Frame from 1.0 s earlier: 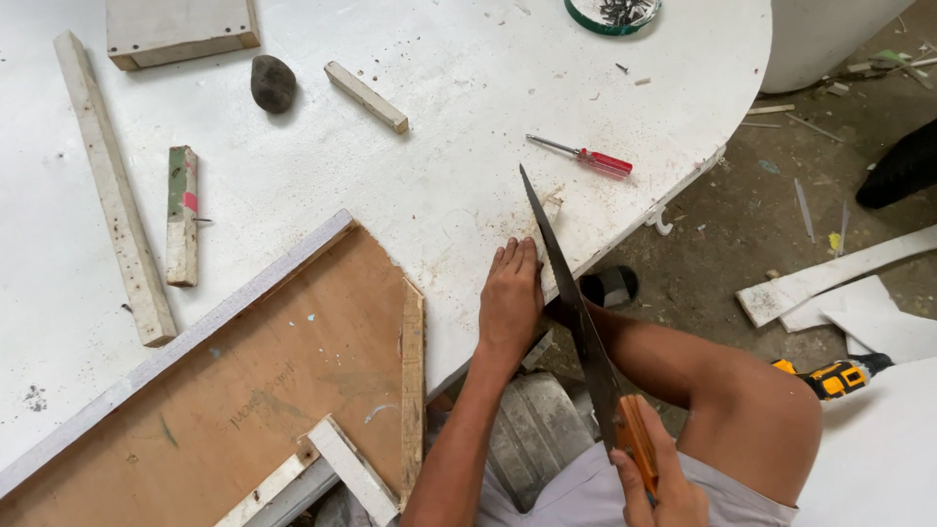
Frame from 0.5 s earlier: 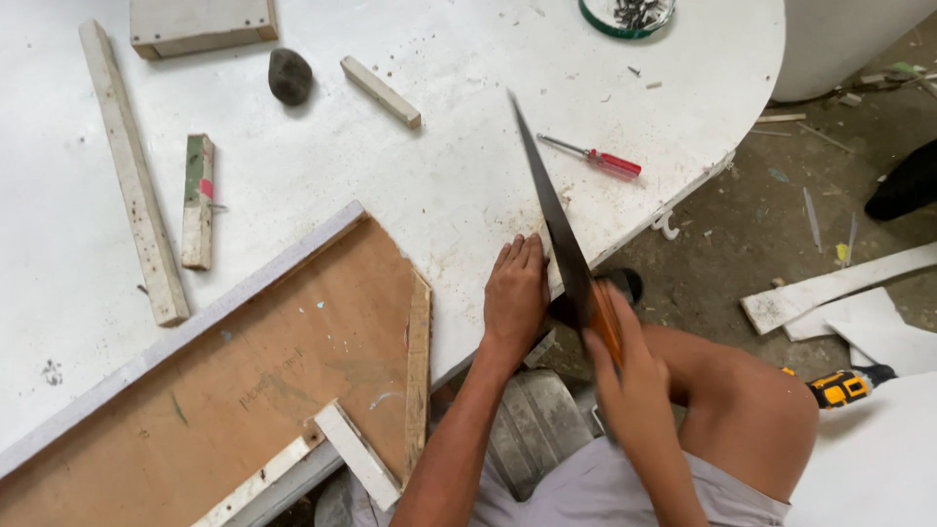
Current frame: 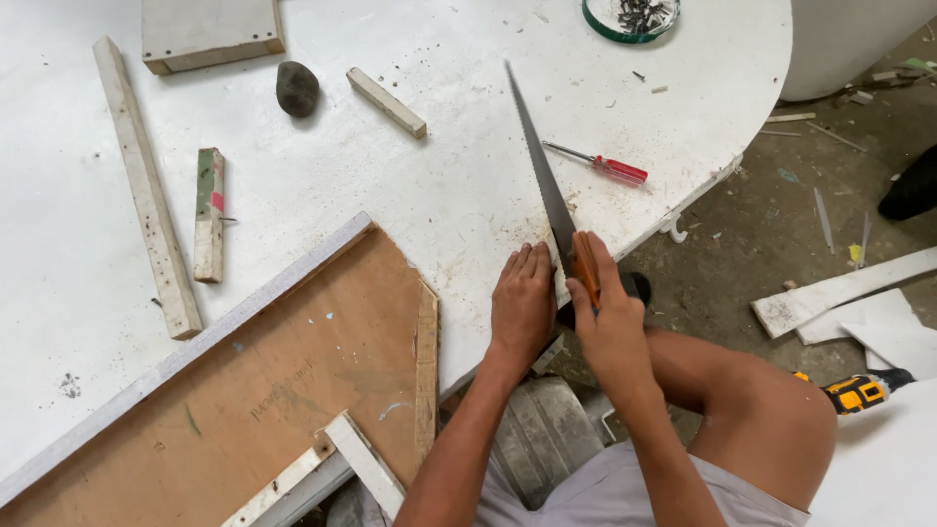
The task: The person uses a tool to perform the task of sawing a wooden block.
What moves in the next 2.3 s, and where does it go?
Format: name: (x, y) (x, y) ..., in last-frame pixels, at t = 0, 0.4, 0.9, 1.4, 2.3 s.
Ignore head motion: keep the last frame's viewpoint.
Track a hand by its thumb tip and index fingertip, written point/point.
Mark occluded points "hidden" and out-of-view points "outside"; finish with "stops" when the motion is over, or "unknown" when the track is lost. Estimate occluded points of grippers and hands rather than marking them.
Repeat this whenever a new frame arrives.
hand saw with orange handle: (556, 212) (605, 360) (614, 379) (600, 330) (579, 250)
right hand: (571, 281)/(588, 234) (623, 449)/(641, 395) (641, 479)/(668, 425) (621, 420)/(636, 367) (591, 321)/(610, 278)

